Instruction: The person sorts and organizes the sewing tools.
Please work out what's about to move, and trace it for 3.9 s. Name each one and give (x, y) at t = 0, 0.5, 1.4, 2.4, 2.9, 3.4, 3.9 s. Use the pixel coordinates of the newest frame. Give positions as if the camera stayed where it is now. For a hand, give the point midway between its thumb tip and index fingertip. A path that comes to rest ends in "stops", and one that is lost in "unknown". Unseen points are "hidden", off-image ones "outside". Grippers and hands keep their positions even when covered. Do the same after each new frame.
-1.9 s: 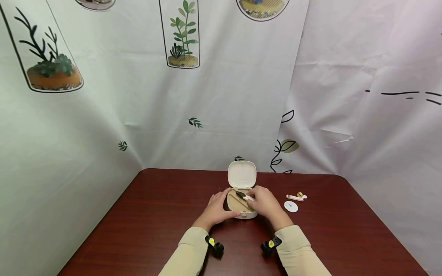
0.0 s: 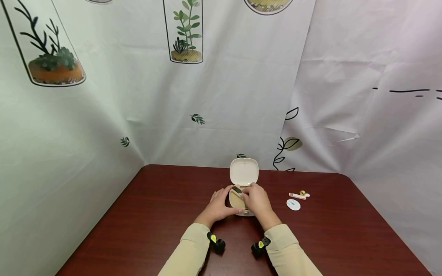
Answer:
pink needle tube: (298, 196) (298, 196) hidden (292, 195) (291, 193) (281, 186) (269, 184)
right hand: (239, 196) (239, 196) (279, 184) (294, 197) (292, 195) (281, 188) (268, 185)

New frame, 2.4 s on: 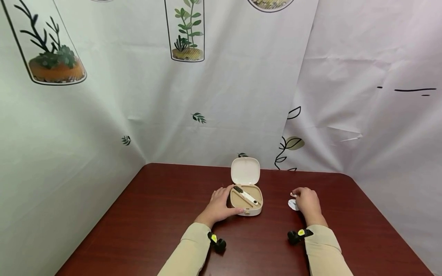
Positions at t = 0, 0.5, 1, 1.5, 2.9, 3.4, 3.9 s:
pink needle tube: (294, 195) (293, 193) (283, 186) (271, 184) (252, 192) hidden hidden
right hand: (296, 197) (294, 195) (283, 188) (269, 185) (249, 195) (248, 194) (246, 192)

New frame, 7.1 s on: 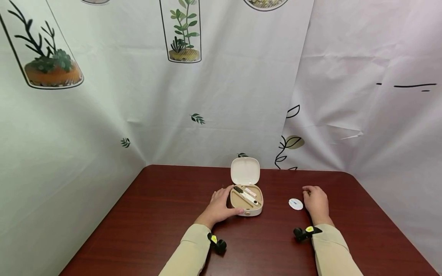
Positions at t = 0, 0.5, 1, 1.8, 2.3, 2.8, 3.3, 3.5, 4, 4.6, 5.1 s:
gold thimble ring: hidden (304, 189) (293, 186) (275, 184) (266, 187) (262, 191) (259, 194) stops
right hand: (304, 193) (303, 190) (292, 186) (274, 184) (264, 188) (258, 192) (256, 197) (256, 198) (256, 196) (283, 188) (310, 195)

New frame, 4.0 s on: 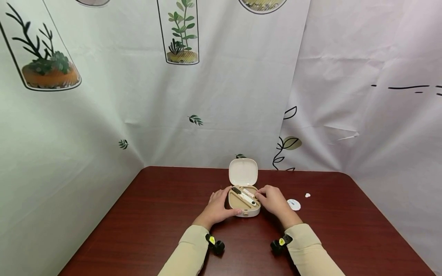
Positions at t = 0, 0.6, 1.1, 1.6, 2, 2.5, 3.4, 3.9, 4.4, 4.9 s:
small white needle threader: (307, 195) (307, 195) hidden hidden hidden hidden (264, 186) (255, 184) (251, 188) (250, 189)
right hand: (254, 197) (281, 189) (307, 196) (309, 198) (308, 199) (297, 196) (263, 185) (253, 183) (249, 188) (249, 190)

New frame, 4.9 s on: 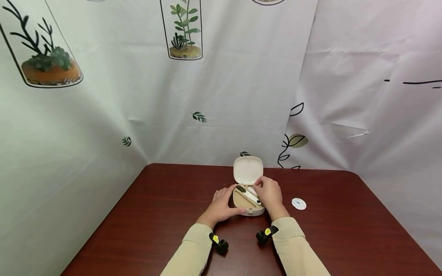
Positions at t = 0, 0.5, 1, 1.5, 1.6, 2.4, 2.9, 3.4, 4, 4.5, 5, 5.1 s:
round white tape measure: (298, 203) (298, 203) (298, 203) (298, 203) (298, 203) (296, 203) (291, 198) (277, 192) (258, 191) (247, 195) (243, 199) (242, 199)
right hand: (254, 188) (253, 187) (261, 182) (279, 184) (284, 186) (294, 203) (288, 199) (274, 193) (255, 193) (244, 197) (240, 199) (240, 199)

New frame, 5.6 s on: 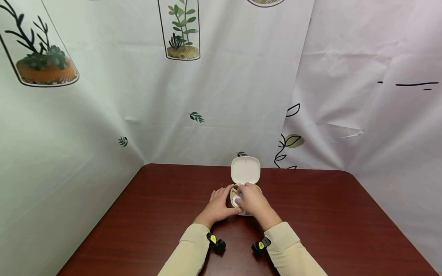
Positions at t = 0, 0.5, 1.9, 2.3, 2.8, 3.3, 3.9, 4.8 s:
white sewing box lid: (245, 170) (245, 170) (247, 171) (247, 171) (246, 172) (247, 181) (248, 182) (247, 186)
left hand: (235, 199) (235, 199) (232, 165) (233, 164) (233, 169) (235, 181) (237, 182) (237, 188)
right hand: (234, 200) (234, 201) (256, 168) (255, 167) (254, 170) (250, 181) (250, 182) (251, 187)

